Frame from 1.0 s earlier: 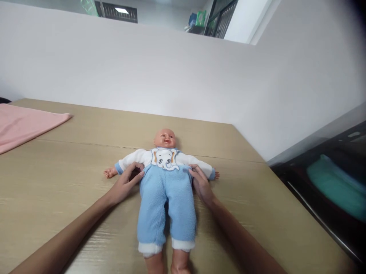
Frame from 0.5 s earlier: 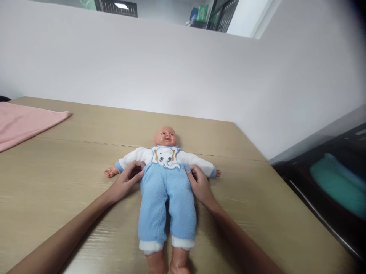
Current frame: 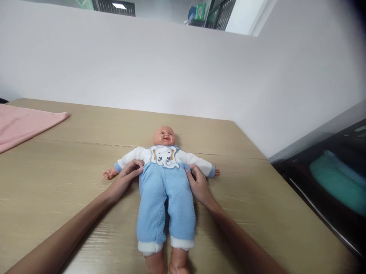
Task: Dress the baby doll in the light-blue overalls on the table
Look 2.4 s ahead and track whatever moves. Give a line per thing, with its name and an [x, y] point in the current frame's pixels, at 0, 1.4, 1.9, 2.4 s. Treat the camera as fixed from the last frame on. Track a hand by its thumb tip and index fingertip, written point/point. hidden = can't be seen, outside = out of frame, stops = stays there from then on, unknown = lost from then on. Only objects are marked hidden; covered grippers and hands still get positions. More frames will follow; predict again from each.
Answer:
baby doll in light-blue overalls: [165, 181] [164, 183] [161, 180] [145, 173]
left hand: [143, 168]/[141, 170] [189, 168]/[186, 151] [168, 142]/[166, 139] unknown
right hand: [185, 168]/[186, 172] [202, 166]/[206, 156] [181, 172]/[178, 165] [160, 154]/[155, 157]

